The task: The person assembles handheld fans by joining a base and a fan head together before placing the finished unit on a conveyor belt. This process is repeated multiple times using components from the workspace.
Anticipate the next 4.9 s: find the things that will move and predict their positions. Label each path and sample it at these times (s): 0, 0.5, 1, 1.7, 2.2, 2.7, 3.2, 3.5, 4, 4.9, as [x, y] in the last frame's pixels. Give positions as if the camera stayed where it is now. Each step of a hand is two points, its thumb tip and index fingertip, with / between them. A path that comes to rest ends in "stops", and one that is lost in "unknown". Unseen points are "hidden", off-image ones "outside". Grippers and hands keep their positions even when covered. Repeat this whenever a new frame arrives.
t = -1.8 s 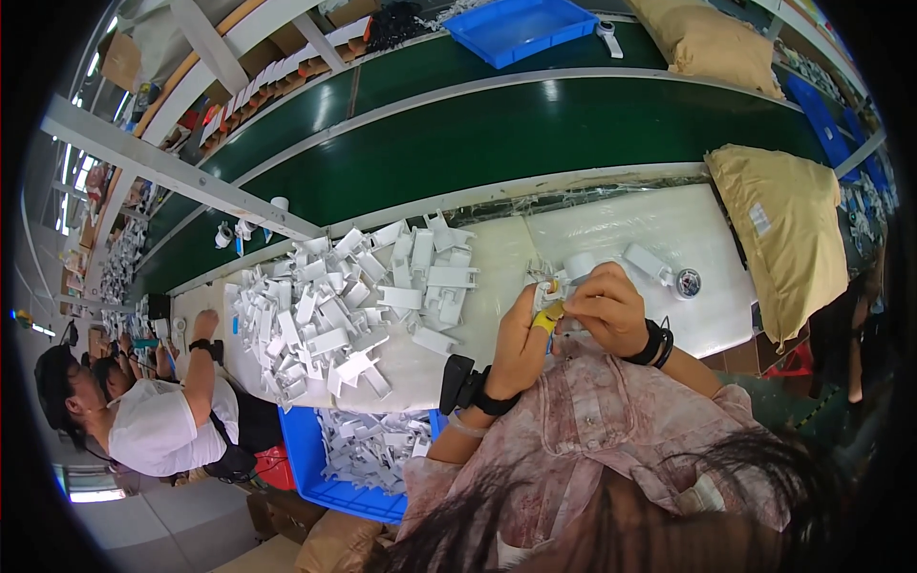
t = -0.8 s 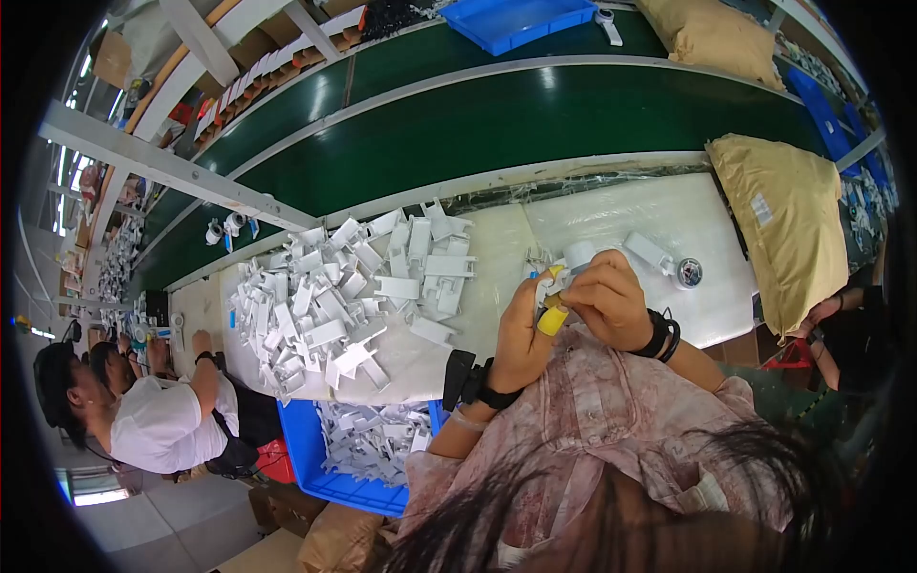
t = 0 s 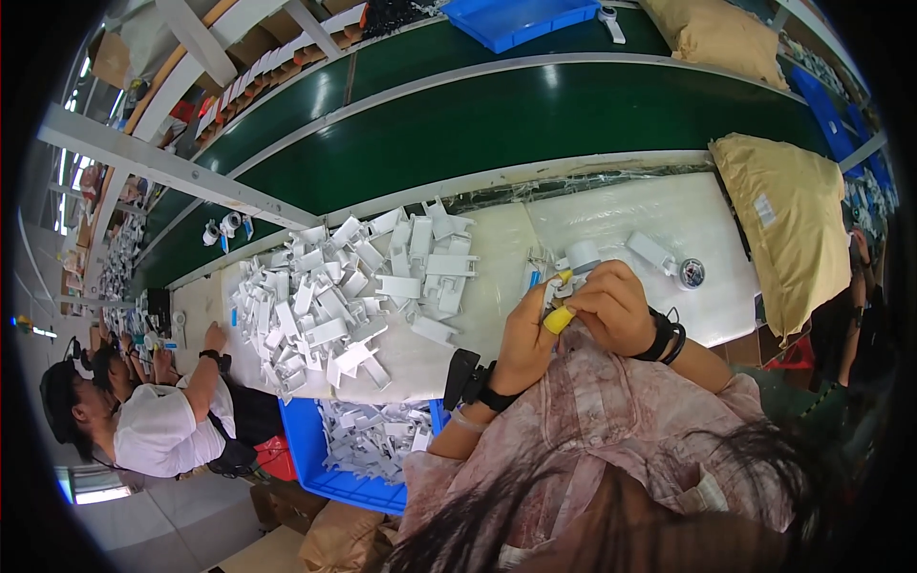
fan handle base with blue battery: [556, 292] [558, 295] [545, 314] [540, 316] [596, 350] [620, 358] [585, 350] [540, 354] [458, 378] [430, 398]
round white fan head: hidden hidden [589, 285] [612, 257] [623, 274] [625, 278] [546, 281] [488, 303] [397, 351] [369, 376]
white plastic handle cover: [433, 331] [433, 331] [433, 331] [433, 331] [433, 331] [433, 331] [433, 331] [433, 331] [443, 341] [461, 360]
left hand: [562, 305]/[566, 281] [563, 308]/[567, 289] [541, 289]/[556, 274] [525, 284]/[549, 270] [573, 298]/[612, 303] [587, 302]/[623, 314] [560, 291]/[564, 274] [504, 311]/[501, 289] [402, 355]/[412, 334] [371, 381]/[381, 359]
right hand: [576, 307]/[574, 301] [578, 310]/[578, 306] [575, 311]/[574, 275] [614, 284]/[614, 223] [632, 300]/[607, 266] [624, 297]/[605, 282] [589, 238]/[566, 240] [571, 332]/[537, 318] [479, 334]/[469, 301] [460, 346]/[449, 349]

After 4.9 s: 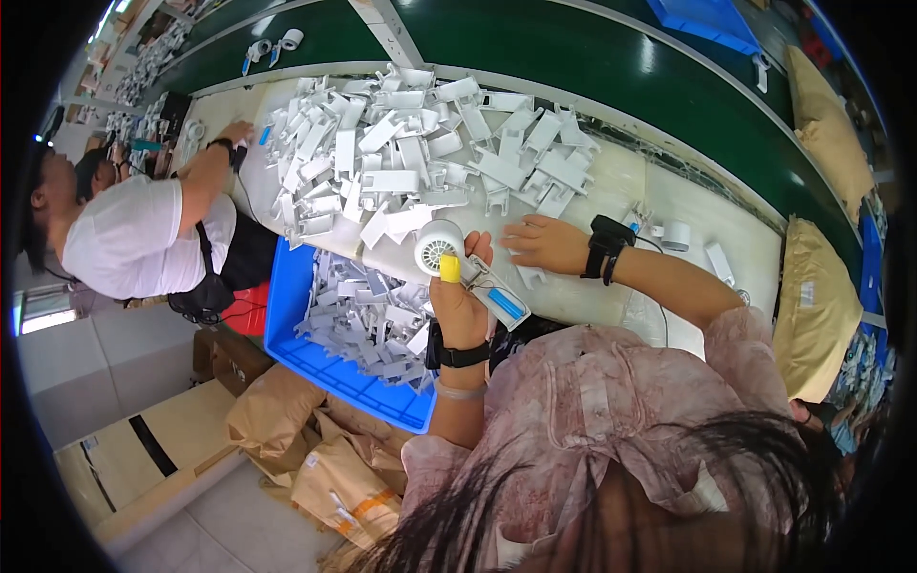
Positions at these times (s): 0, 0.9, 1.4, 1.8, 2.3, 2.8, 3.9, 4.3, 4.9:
fan handle base with blue battery: [500, 298] [517, 311] [568, 314] [577, 313] [570, 298] [592, 290] [656, 147] [605, 58] [592, 61]
round white fan head: [438, 248] [459, 272] [521, 283] [527, 281] [535, 262] [579, 239] [673, 84] [631, 49] [621, 51]
white plastic handle cover: [530, 272] [605, 252] [579, 273] [559, 281] [553, 275] [568, 273] [610, 156] hidden hidden
left hand: [444, 254]/[457, 235] [443, 263]/[450, 241] [488, 253]/[487, 228] [499, 250]/[485, 222] [513, 244]/[498, 217] [549, 243]/[525, 206] [608, 119]/[609, 112] [583, 76]/[580, 60] [567, 80]/[561, 68]
right hand: [531, 257]/[518, 255] [611, 249]/[595, 253] [590, 287]/[578, 266] [561, 307]/[569, 266] [548, 305]/[560, 265] [560, 297]/[571, 250] [644, 250]/[645, 248] [671, 246]/[669, 243] [666, 238]/[664, 236]

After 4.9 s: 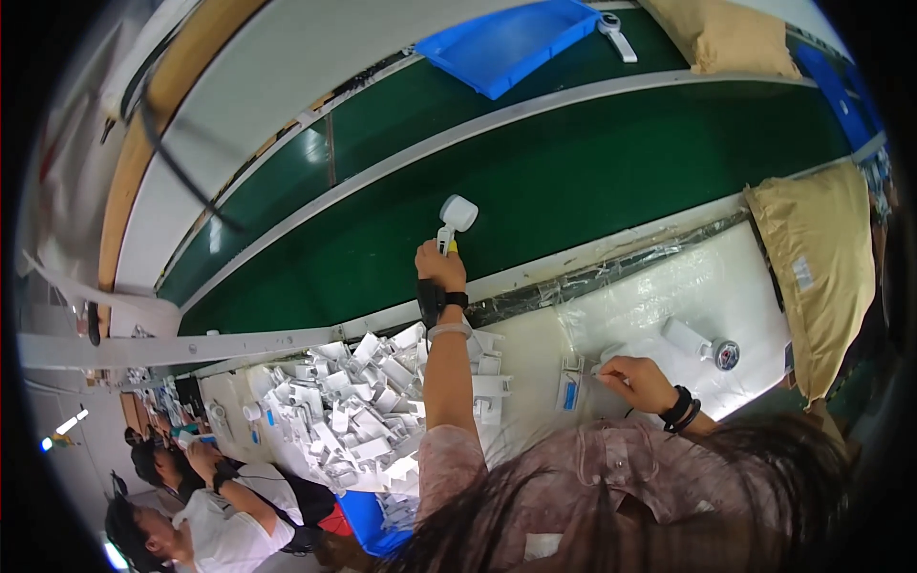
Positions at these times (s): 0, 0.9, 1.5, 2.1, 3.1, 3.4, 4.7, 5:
fan handle base with blue battery: [444, 242] [470, 274] [597, 427] [435, 250] [321, 395] stops
round white fan head: [458, 213] [502, 248] [639, 415] [452, 221] [322, 371] stops
fan handle base with blue battery: [570, 388] [570, 388] [570, 388] [570, 388] [576, 393] [571, 414] [580, 478] [577, 480]
round white fan head: [613, 357] [613, 357] [613, 357] [613, 363] [631, 372] [626, 400] [594, 422] [581, 419]
left hand: [449, 248]/[435, 242] [487, 276]/[475, 260] [568, 365]/[558, 348] [439, 245]/[418, 235] [582, 395]/[574, 380] [578, 419]/[573, 403] [562, 457]/[588, 441] [544, 461]/[583, 439]
right hand: [605, 380]/[604, 374] [586, 373]/[580, 346] [571, 350]/[560, 327] [612, 377]/[604, 352] [627, 383]/[621, 346] [642, 425]/[612, 381] [592, 448]/[580, 410] [573, 445]/[577, 413]

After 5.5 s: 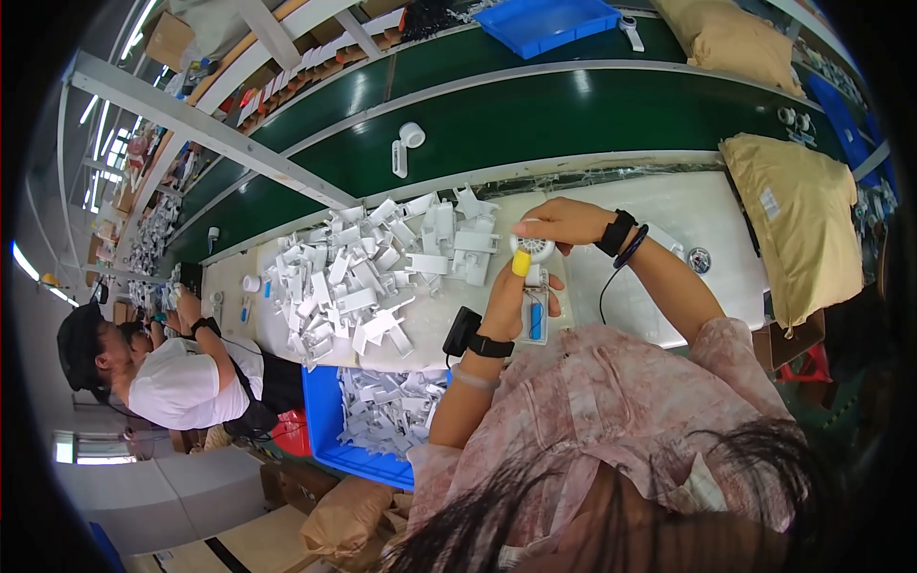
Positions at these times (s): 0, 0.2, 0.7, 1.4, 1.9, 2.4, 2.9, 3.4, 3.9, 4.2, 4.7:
fan handle base with blue battery: [536, 314] [535, 317] [538, 309] [511, 317] [478, 352] [479, 345] [497, 338] [508, 332] [504, 330] [508, 323] [514, 310]
round white fan head: [533, 241] [532, 245] [512, 244] [471, 268] [423, 328] [424, 320] [441, 309] [450, 305] [445, 307] [451, 298] [464, 280]
white plastic handle cover: [474, 241] [474, 241] [474, 241] [474, 241] [471, 239] [476, 240] [563, 261] [565, 280] [559, 301] [551, 298] [516, 303]
left hand: [519, 253]/[546, 254] [515, 246]/[545, 252] [521, 243]/[525, 234] [480, 263]/[477, 253] [425, 322]/[438, 313] [427, 316]/[438, 307] [443, 306]/[458, 297] [453, 300]/[461, 291] [450, 299]/[453, 292] [455, 290]/[456, 283] [474, 272]/[471, 265]
right hand: [517, 231]/[532, 247] [521, 240]/[525, 245] [533, 218]/[526, 218] [513, 332]/[506, 285] [490, 247]/[489, 233] [483, 245]/[487, 232] [579, 268]/[580, 263] [572, 293]/[565, 272] [566, 320]/[563, 290] [556, 316]/[558, 292] [523, 322]/[528, 290]

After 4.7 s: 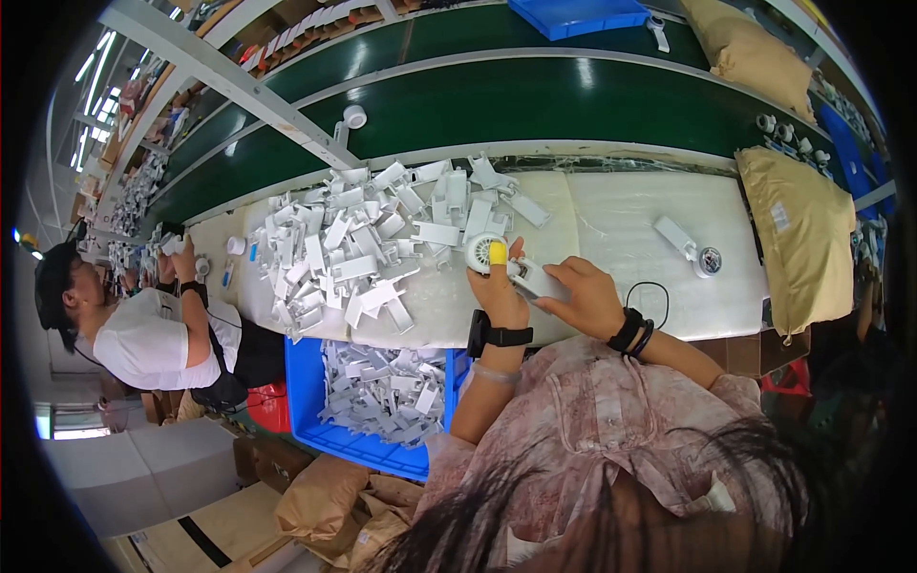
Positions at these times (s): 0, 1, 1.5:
fan handle base with blue battery: [533, 291] [557, 267] [566, 231]
round white fan head: [486, 254] [515, 213] [543, 172]
white plastic handle cover: [542, 282] [564, 260] [573, 227]
left hand: [494, 246]/[488, 239] [539, 236]/[515, 205] [557, 214]/[547, 188]
right hand: [543, 304]/[551, 270] [571, 269]/[558, 277] [615, 255]/[605, 249]

